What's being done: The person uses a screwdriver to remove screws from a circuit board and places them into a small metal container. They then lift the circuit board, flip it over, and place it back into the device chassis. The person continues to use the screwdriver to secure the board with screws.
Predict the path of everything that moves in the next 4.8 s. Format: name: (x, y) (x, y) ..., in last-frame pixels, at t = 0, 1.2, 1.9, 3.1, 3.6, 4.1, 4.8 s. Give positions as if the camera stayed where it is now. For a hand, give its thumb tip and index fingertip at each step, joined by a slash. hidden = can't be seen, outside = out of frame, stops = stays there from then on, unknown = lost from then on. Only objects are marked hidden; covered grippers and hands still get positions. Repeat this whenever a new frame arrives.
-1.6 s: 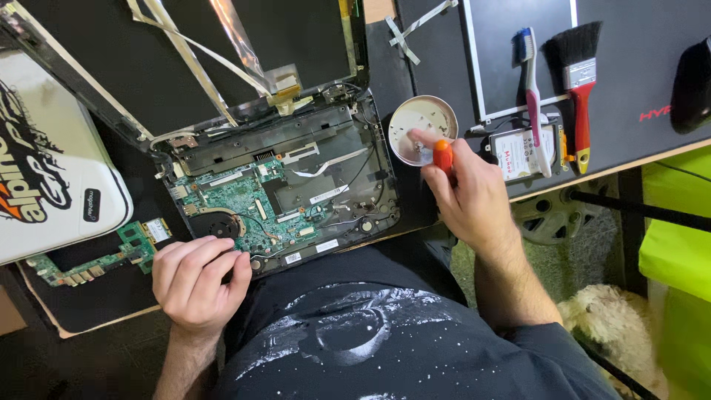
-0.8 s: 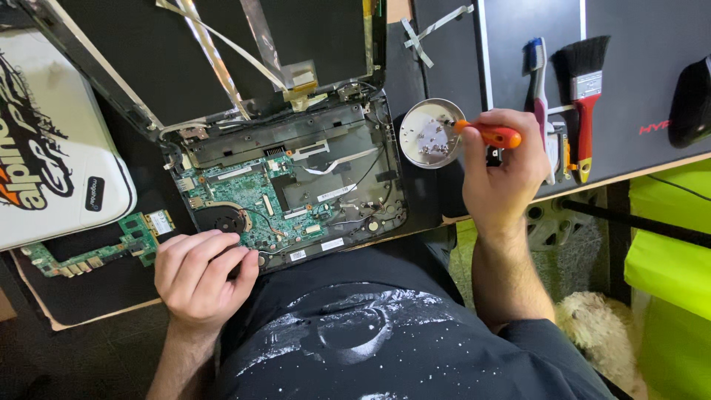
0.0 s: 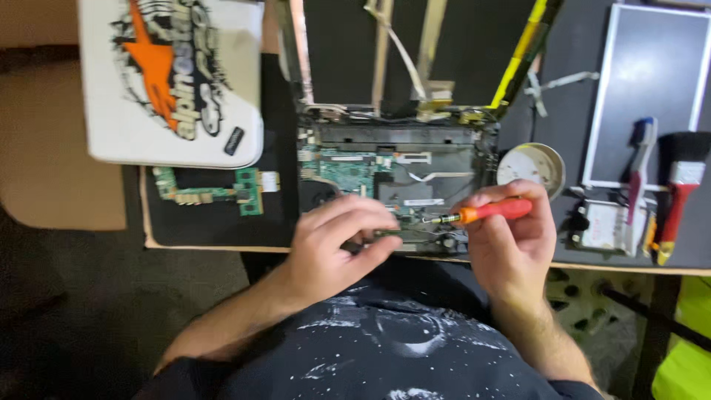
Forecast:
red and orange screwdriver: (487, 212) (474, 235) (466, 231) (415, 230) (413, 227) (412, 225) (414, 221)
left hand: (400, 233)/(395, 228) (403, 229)/(400, 227) (403, 226)/(397, 225) (366, 248)/(365, 239) stops
right hand: (491, 213)/(511, 191) (479, 239)/(508, 221) (450, 233)/(510, 194) (402, 237)/(435, 223) (399, 234)/(430, 216) (398, 232)/(431, 212) (401, 228)/(437, 203)

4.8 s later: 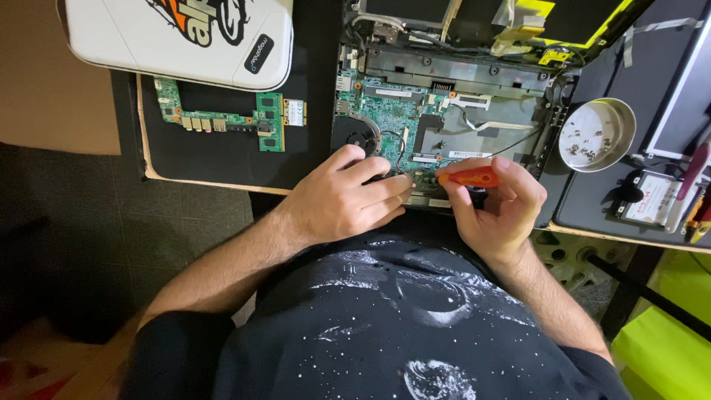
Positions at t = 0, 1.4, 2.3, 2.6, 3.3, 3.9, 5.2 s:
red and orange screwdriver: (465, 178) (467, 181) (453, 194) (452, 200) (456, 198) (455, 197) (467, 202)
left hand: (411, 201)/(407, 193) (409, 205)/(407, 193) (377, 193)/(377, 178) (378, 188)/(376, 177) (379, 184)/(375, 178) (378, 186)/(377, 178) (386, 187)/(390, 178)
right hand: (446, 184)/(500, 159) (440, 184)/(494, 164) (437, 192)/(466, 186) (433, 195)/(464, 202) (431, 202)/(472, 202) (433, 200)/(472, 201) (443, 199)/(473, 210)

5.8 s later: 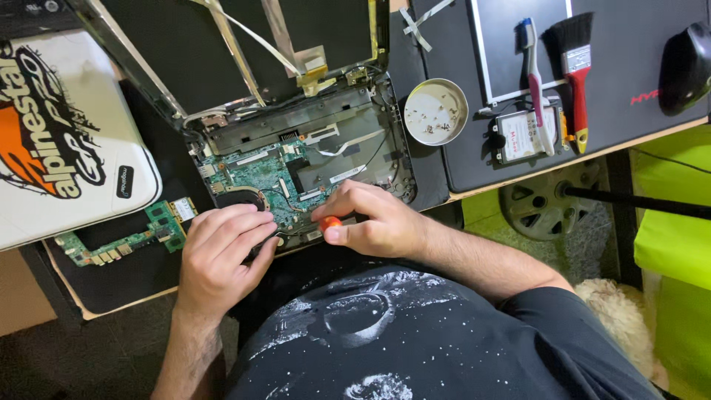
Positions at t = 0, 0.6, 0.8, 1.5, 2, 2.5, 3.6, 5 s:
red and orange screwdriver: (330, 224) (329, 223) (324, 225) (333, 230) (513, 132) (503, 122) (494, 129) (316, 203)
left hand: (281, 231)/(276, 226) (280, 227)/(276, 225) (277, 222)/(274, 225) (277, 224)/(273, 226) (306, 232)/(292, 231) (304, 230)/(289, 230) (299, 228)/(285, 233) (281, 223)/(263, 222)
right hand: (323, 229)/(318, 225) (325, 234)/(322, 233) (325, 229)/(315, 236) (326, 241)/(320, 245) (491, 132)/(549, 137) (491, 122)/(527, 123) (483, 128)/(540, 118) (308, 208)/(349, 187)

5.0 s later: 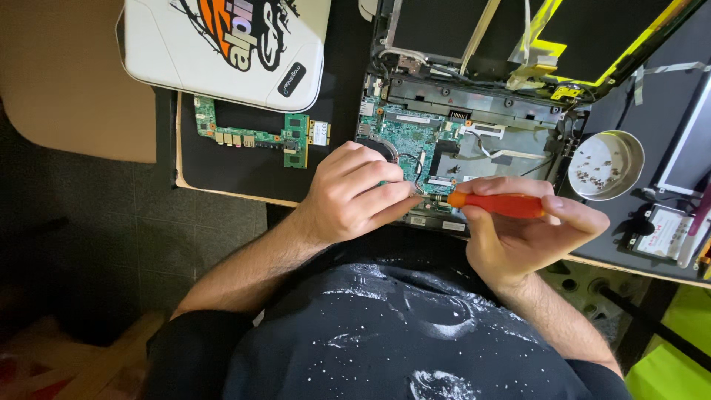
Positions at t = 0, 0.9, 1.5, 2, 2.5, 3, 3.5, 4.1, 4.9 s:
red and orange screwdriver: (489, 203) (487, 205) (483, 201) (437, 205) (411, 200) (408, 200) (396, 203) (391, 208) (391, 206)
left hand: (426, 198)/(409, 189) (427, 193)/(411, 189) (425, 192)/(409, 188) (377, 215)/(367, 205) (371, 214)/(362, 203) stops
right hand: (471, 202)/(546, 209) (465, 200)/(542, 213) (460, 199)/(538, 205) (421, 206)/(475, 204) (396, 208)/(439, 197) (392, 208)/(433, 196) (379, 209)/(408, 195) (386, 210)/(387, 205) (379, 213)/(394, 207)

